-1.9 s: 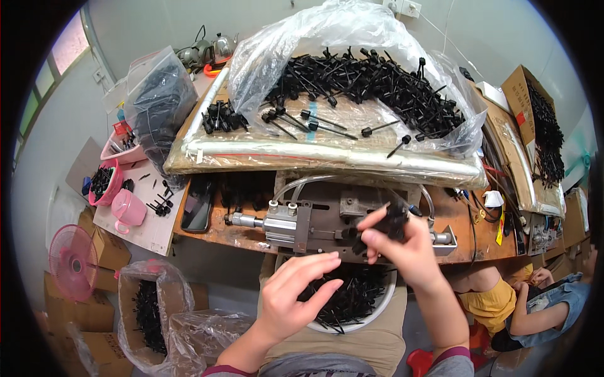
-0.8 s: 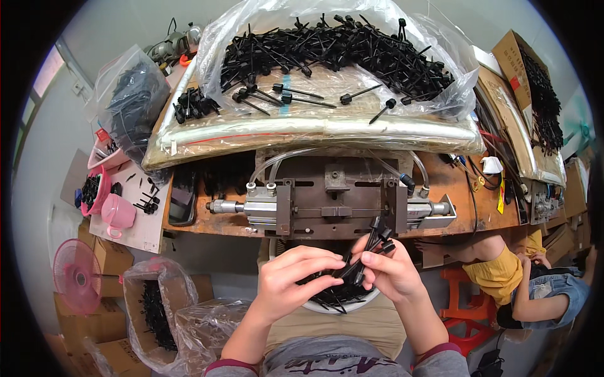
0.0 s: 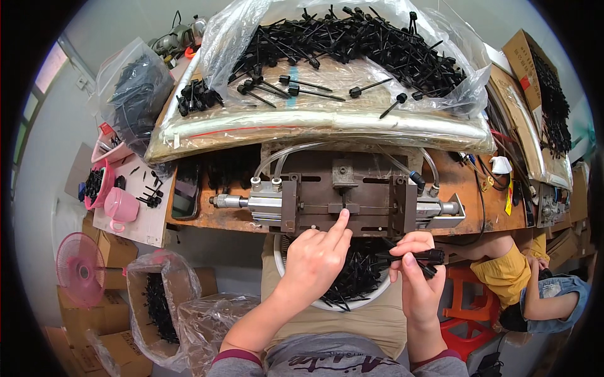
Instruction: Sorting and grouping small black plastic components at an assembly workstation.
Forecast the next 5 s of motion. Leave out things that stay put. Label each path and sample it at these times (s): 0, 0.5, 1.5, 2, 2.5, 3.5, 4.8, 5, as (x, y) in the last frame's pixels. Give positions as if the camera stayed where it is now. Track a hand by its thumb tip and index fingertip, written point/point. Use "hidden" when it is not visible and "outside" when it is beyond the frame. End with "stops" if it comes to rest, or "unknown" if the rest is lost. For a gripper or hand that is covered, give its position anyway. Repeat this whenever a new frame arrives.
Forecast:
bunch of black plastic pins: (420, 258) (411, 266) (404, 262) (402, 274) (396, 271) (389, 272) (395, 263) (398, 264)
left hand: (342, 247)/(343, 235) (349, 251)/(346, 236) (343, 251)/(346, 238) (342, 247)/(345, 235) (357, 270)/(358, 245) (342, 249)/(344, 236) (367, 297)/(385, 290) (363, 300)/(383, 294)
right hand: (404, 256)/(395, 251) (392, 262)/(400, 250) (388, 259)/(395, 252) (383, 266)/(391, 259) (384, 275)/(386, 257) (383, 264)/(383, 254) (376, 261)/(371, 270) (382, 260)/(369, 264)

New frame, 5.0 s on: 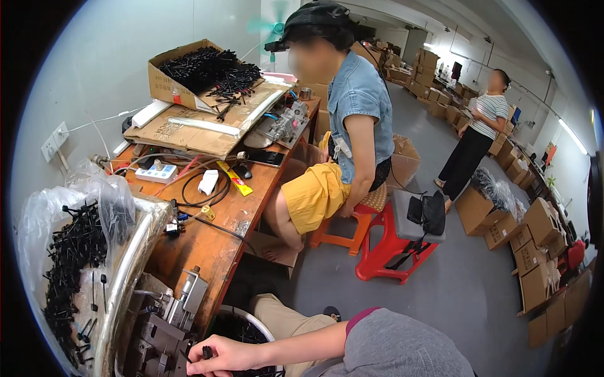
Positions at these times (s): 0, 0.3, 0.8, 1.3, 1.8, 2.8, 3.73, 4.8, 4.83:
bunch of black plastic pins: (206, 353) (206, 359) (201, 359) (200, 360) (202, 371) hidden hidden hidden hidden
black plastic pin: (92, 292) (92, 292) (92, 292) (92, 292) (92, 292) (92, 292) (92, 292) (117, 337) (125, 349)
black plastic pin: (104, 290) (104, 290) (104, 290) (104, 290) (104, 290) (104, 290) (104, 290) (119, 329) (122, 331)
left hand: outside outside outside (196, 376)/(184, 372) (196, 374)/(185, 370) outside outside outside outside
right hand: (190, 368)/(198, 372) (192, 370)/(193, 374) (202, 347)/(189, 360) (219, 373)/(203, 356) outside (194, 370)/(185, 369) (178, 367)/(168, 366) (118, 325)/(103, 323) (126, 334)/(108, 332)

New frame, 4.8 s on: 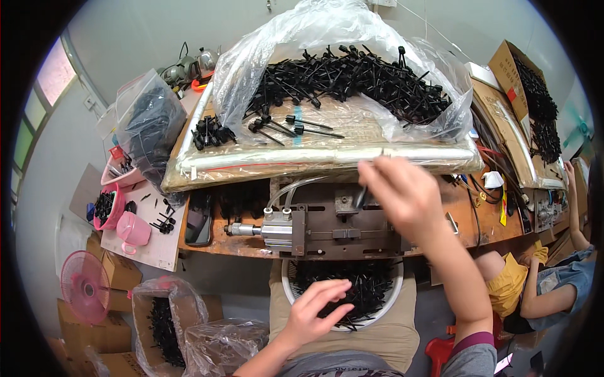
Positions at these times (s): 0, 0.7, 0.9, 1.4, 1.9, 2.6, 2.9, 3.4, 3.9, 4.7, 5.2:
black plastic pin: (361, 195) (346, 244) (347, 232) (348, 229) (347, 228) hidden hidden hidden hidden hidden hidden
black plastic pin: (374, 181) (391, 264) (401, 275) (392, 273) (391, 271) (377, 280) (374, 283) (347, 228) (348, 229) hidden hidden
black plastic pin: (308, 123) (308, 123) (308, 123) (308, 123) (308, 123) (308, 123) (308, 123) (308, 123) (308, 123) (321, 224) (340, 238)
black plastic pin: (317, 132) (317, 132) (317, 132) (317, 132) (317, 132) (317, 132) (317, 132) (317, 132) (317, 132) (334, 222) (382, 245)
left hand: (350, 307)/(348, 284) (348, 284)/(348, 269) (343, 276)/(348, 261) (346, 269)/(347, 258) (345, 268)/(347, 257) (362, 316)/(369, 302) (357, 317)/(362, 301) (345, 268)/(347, 257) (346, 268)/(348, 256) (327, 273)/(316, 239) (350, 277)/(344, 259)
right hand: (378, 189)/(370, 167) (389, 254)/(381, 237) (391, 256)/(387, 245) (383, 275)/(382, 270) (377, 277)/(383, 283) (395, 259)/(375, 259) (386, 265)/(375, 258) (378, 276)/(374, 271) (338, 153)/(341, 141) (345, 217)/(337, 194) (380, 251)/(371, 234)

